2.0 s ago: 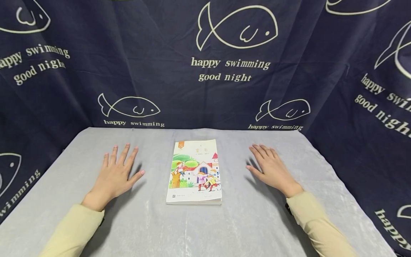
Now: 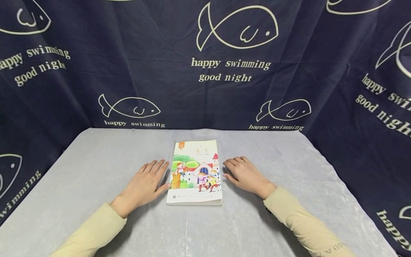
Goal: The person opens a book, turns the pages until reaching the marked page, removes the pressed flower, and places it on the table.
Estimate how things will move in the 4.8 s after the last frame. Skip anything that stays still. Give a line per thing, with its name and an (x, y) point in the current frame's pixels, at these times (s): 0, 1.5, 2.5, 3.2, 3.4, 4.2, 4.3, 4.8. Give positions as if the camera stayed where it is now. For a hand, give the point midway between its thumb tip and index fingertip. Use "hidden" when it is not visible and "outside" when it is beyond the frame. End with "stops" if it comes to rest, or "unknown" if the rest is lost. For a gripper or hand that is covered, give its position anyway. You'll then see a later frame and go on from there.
left hand: (172, 175) (181, 184) (184, 189) stops
right hand: (227, 169) (223, 169) (221, 167) (219, 173) (218, 175) (218, 182) stops

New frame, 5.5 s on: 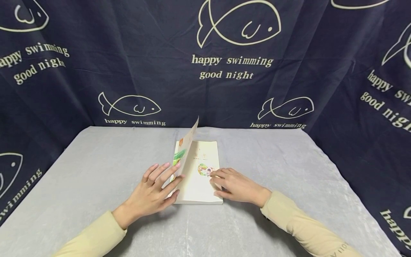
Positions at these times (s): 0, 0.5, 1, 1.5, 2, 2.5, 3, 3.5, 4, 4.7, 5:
illustrated paperback book: (195, 170) (195, 170) (195, 170) (194, 170) (192, 169) (188, 168) (185, 168) (182, 168) (178, 171) stops
left hand: (183, 185) (180, 185) (178, 186) (177, 186) (175, 185) (175, 187) (173, 186) (172, 185) (174, 185) (184, 190) (186, 193)
right hand: (216, 189) (216, 195) (220, 196) (220, 192) (223, 187) (223, 182) (221, 179) (220, 178) (219, 176) (218, 172) (216, 171)

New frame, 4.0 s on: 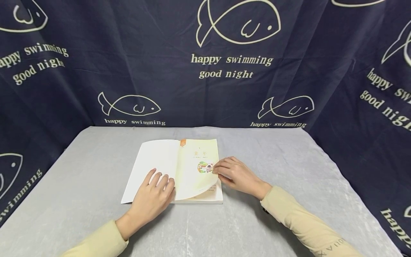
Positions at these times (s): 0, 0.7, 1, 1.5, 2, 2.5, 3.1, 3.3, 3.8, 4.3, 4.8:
left hand: (174, 184) (184, 190) (186, 193) (186, 192) (187, 188) (185, 181) (183, 178) (183, 178) (182, 178) (182, 180) (183, 181)
right hand: (219, 175) (218, 172) (216, 170) (215, 169) (216, 166) (220, 163) (219, 172) (218, 175) (217, 185) (217, 193) (219, 198)

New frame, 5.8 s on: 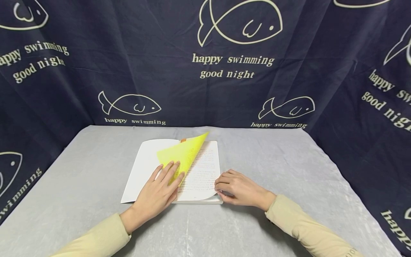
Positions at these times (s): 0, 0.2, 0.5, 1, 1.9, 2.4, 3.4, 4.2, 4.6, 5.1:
left hand: (184, 181) (184, 182) (182, 185) (182, 186) (181, 186) (184, 192) (184, 190) (186, 182) stops
right hand: (221, 193) (221, 191) (222, 188) (222, 184) (221, 178) (219, 174) (217, 169) (221, 164) (221, 168) (220, 175)

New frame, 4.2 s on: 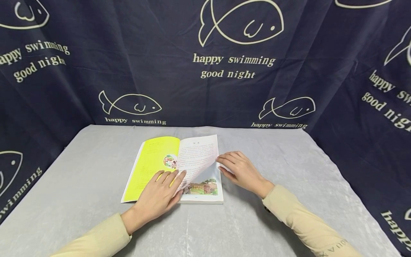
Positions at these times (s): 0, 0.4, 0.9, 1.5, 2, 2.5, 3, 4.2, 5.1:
left hand: (186, 182) (187, 180) (187, 183) (185, 181) (185, 181) (183, 180) (183, 180) (181, 180) (179, 187)
right hand: (222, 164) (222, 168) (221, 175) (219, 183) (218, 190) (217, 195) (217, 197) (222, 187) (220, 180)

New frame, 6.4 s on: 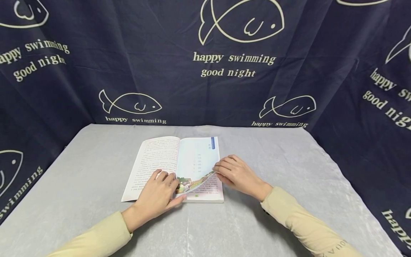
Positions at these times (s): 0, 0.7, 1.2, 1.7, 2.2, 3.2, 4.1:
left hand: (183, 192) (183, 183) (181, 176) (181, 174) (182, 176) (184, 179) (183, 182)
right hand: (218, 173) (222, 169) (220, 177) (218, 182) (217, 187) (217, 196) (220, 191)

